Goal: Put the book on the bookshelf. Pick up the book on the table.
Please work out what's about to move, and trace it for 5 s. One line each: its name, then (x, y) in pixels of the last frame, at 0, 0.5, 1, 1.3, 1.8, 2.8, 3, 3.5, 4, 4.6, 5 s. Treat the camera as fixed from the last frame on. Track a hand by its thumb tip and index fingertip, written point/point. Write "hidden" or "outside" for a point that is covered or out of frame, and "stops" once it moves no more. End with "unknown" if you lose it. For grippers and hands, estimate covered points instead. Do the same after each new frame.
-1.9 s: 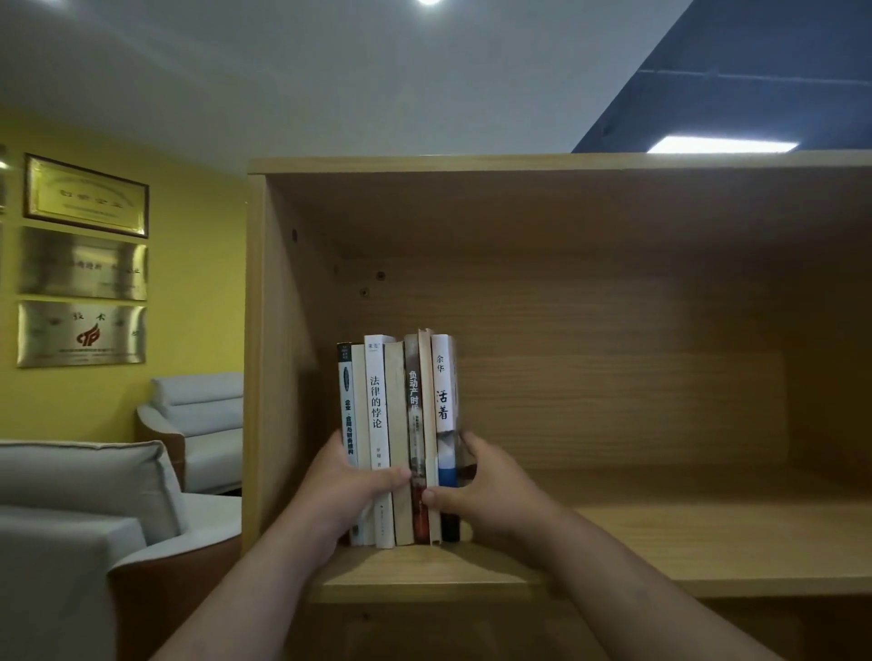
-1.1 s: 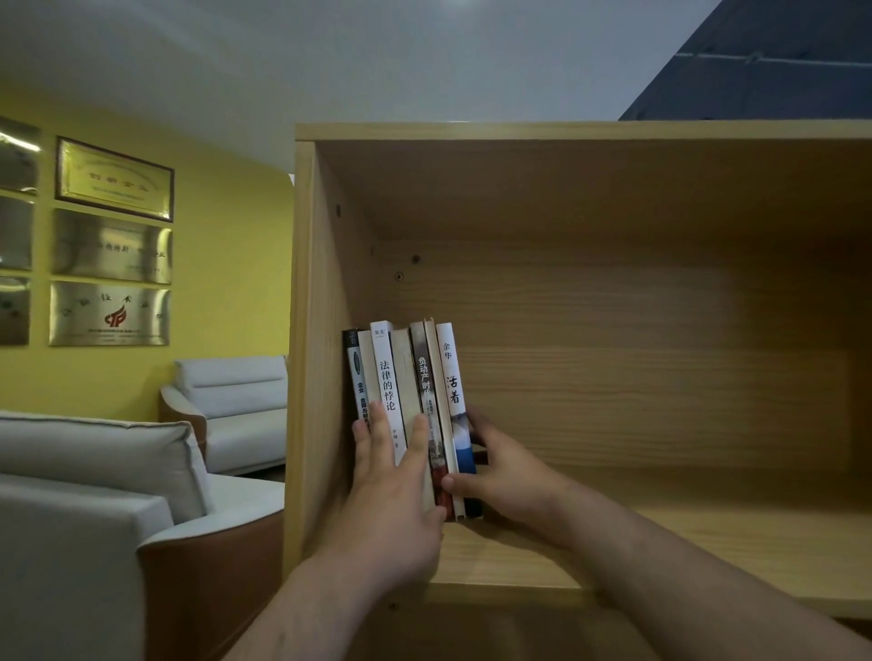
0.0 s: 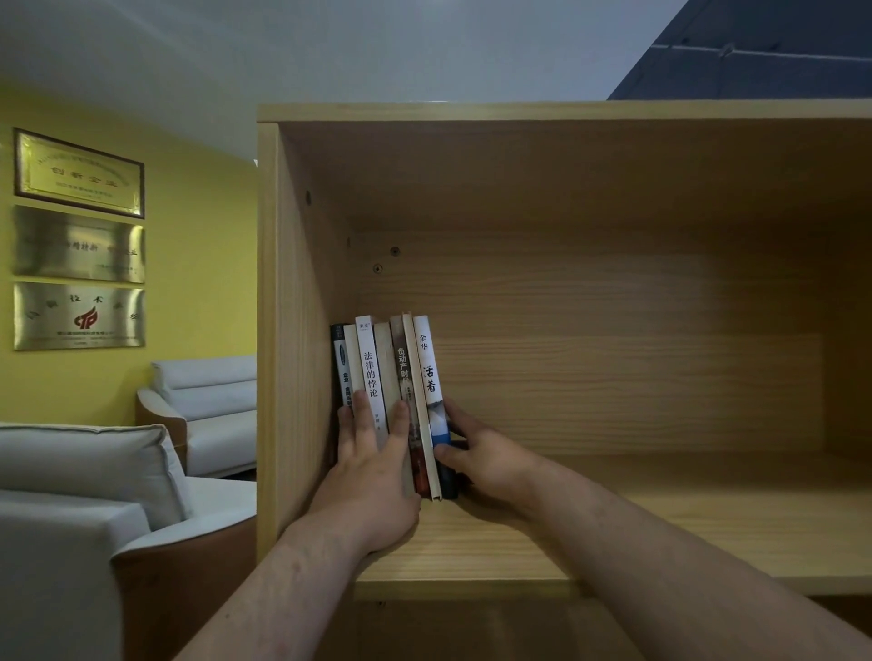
bunch of books with mostly white spines: (392, 406) (399, 389) (399, 389) (399, 389) (399, 389) (399, 389) (399, 389) hidden hidden hidden hidden
left hand: (419, 488)/(401, 393) (465, 535)/(444, 509) (468, 571)/(442, 528) (444, 597)/(444, 570) unknown
right hand: (435, 448)/(437, 390) (522, 531)/(527, 533) (564, 574)/(557, 546) (606, 605)/(581, 579) unknown

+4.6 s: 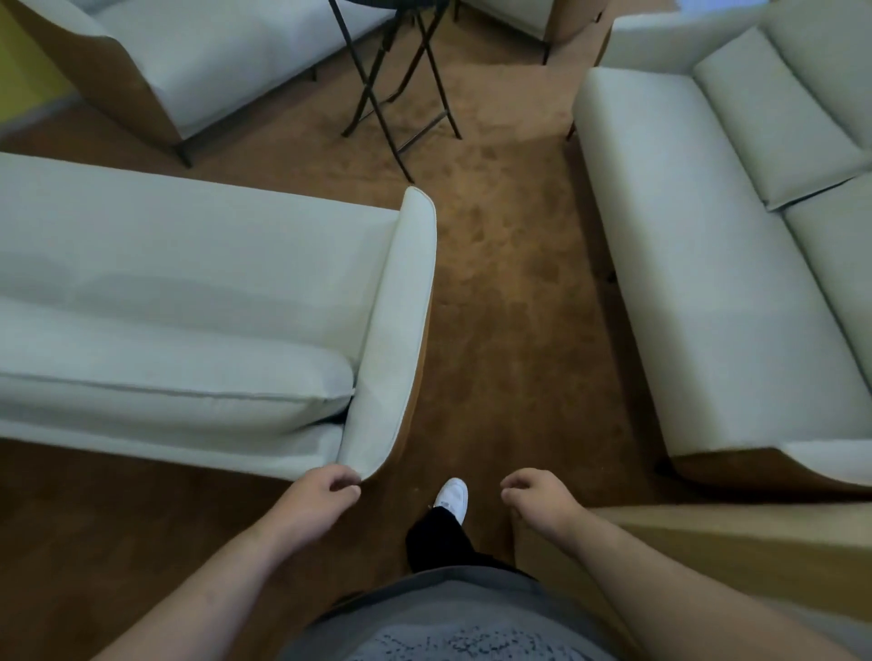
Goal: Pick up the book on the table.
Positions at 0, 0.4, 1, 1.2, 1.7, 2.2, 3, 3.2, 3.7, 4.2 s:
left hand: (356, 487)/(362, 478) (412, 370)/(415, 369) (435, 226)/(438, 231) (439, 190)/(441, 198) (441, 139)/(446, 142) (459, 60)/(459, 66) outside outside outside outside
right hand: (506, 496)/(499, 492) (546, 390)/(540, 388) (588, 260)/(582, 265) (575, 213)/(569, 211) (554, 130)/(550, 126) (561, 63)/(556, 71) outside outside outside outside

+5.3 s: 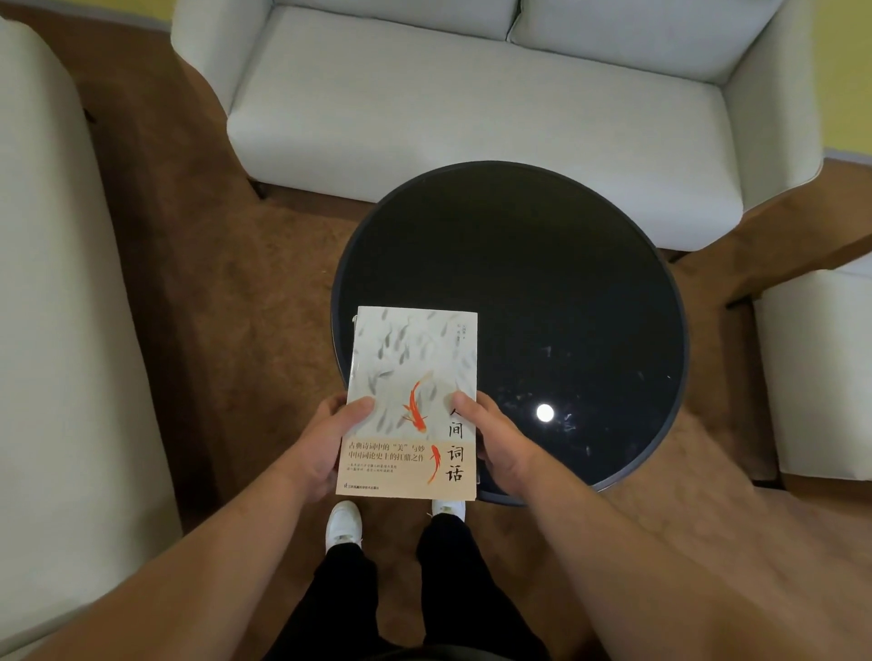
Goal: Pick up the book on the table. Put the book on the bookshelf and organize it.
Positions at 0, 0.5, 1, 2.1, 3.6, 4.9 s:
stack of books with koi fish cover: (411, 403) (390, 432) (358, 434) outside hidden hidden
left hand: (372, 405)/(363, 400) (349, 425)/(344, 423) (307, 432)/(315, 425) outside unknown
right hand: (450, 397)/(449, 397) (433, 418)/(427, 426) (393, 427)/(401, 422) outside unknown

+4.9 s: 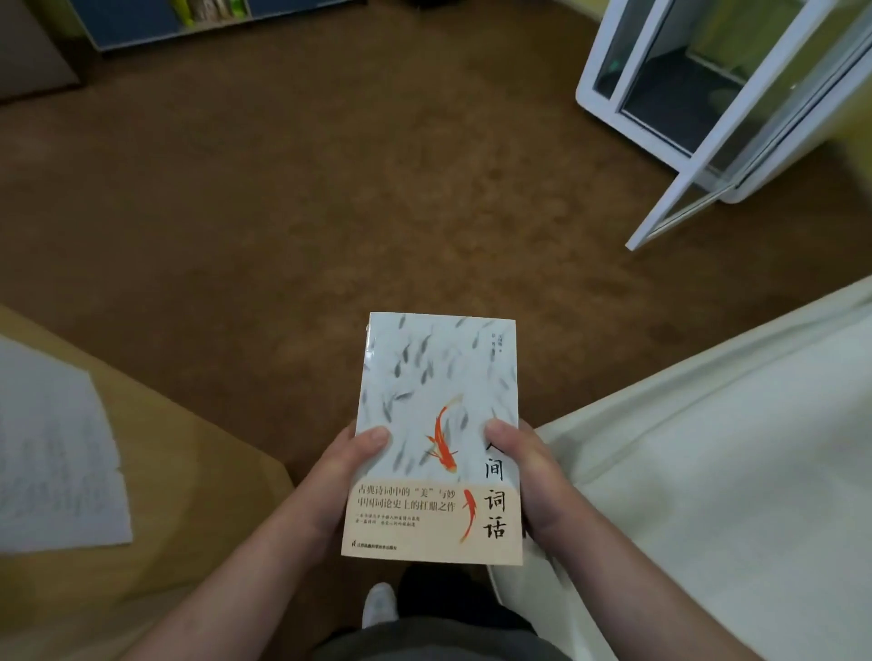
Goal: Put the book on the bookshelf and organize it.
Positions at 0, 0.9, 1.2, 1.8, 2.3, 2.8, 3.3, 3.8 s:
stack of books with koi fish cover: (437, 436) (400, 237) (351, 189) (239, 111) (156, 126) (21, 158) outside outside
left hand: (393, 440)/(404, 434) (368, 211)/(380, 246) (317, 172)/(336, 196) (225, 104)/(238, 123) (135, 113)/(162, 130) outside/(22, 164) outside outside
right hand: (481, 430)/(467, 415) (429, 231)/(428, 242) (372, 170)/(380, 191) (255, 88)/(259, 115) (157, 101)/(170, 139) (7, 127)/(42, 172) outside outside

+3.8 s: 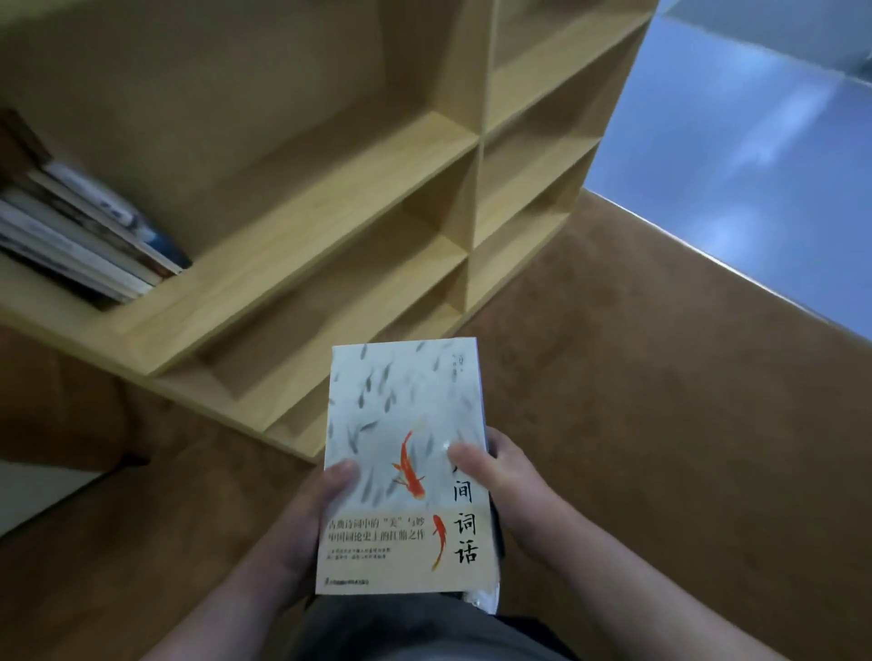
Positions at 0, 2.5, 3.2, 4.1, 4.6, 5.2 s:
stack of books with koi fish cover: (406, 466) (294, 226) (250, 208) (224, 211) (198, 215) (190, 206)
left hand: (370, 466)/(399, 481) (273, 247)/(258, 211) (226, 223)/(228, 205) (229, 214)/(171, 194) (208, 232)/(186, 238) (195, 220)/(171, 230)
right hand: (447, 456)/(451, 438) (324, 197)/(302, 181) (268, 207)/(253, 152) (240, 213)/(219, 151) (227, 238)/(199, 184) (207, 205)/(188, 167)

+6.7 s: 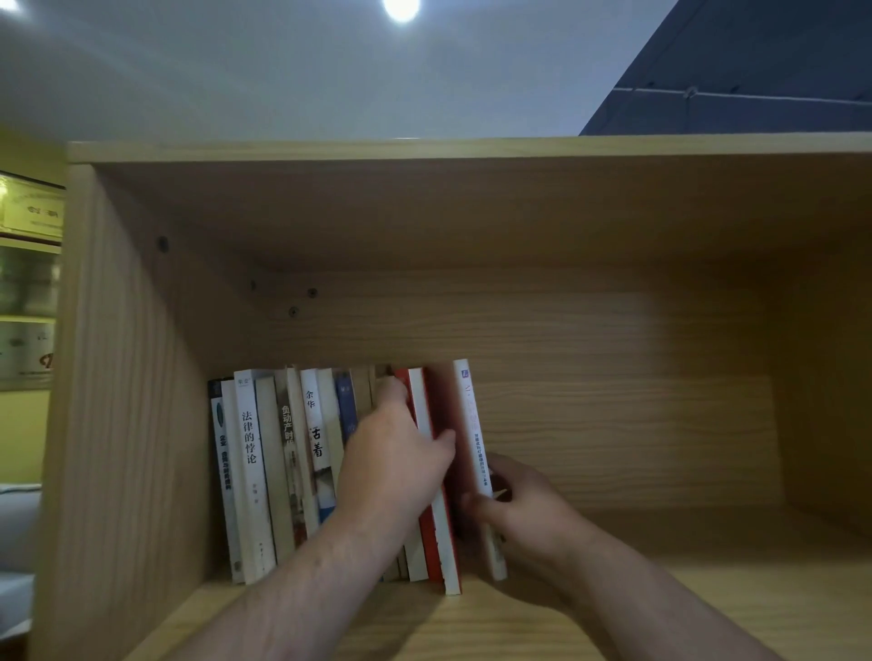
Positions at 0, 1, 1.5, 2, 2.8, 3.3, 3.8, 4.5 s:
red paperback book: (433, 480) (431, 460) (548, 413) (458, 455) (466, 456) (476, 453) (478, 452) (477, 446)
book with reddish cover and white page edges: hidden hidden (403, 480) (403, 480) (406, 493) (407, 508) (391, 479) (421, 441)
left hand: (445, 422)/(418, 389) (352, 392)/(359, 385) (404, 426)/(404, 418) (394, 429)/(399, 388) (416, 402)/(412, 369) (411, 420)/(389, 367) (397, 493)/(381, 445) (440, 484)/(389, 411)
right hand: (463, 494)/(457, 459) (490, 424)/(462, 461) (567, 447)/(568, 430) (450, 490)/(456, 445) (431, 509)/(455, 431) (441, 506)/(461, 439) (444, 504)/(459, 450) (430, 502)/(454, 449)

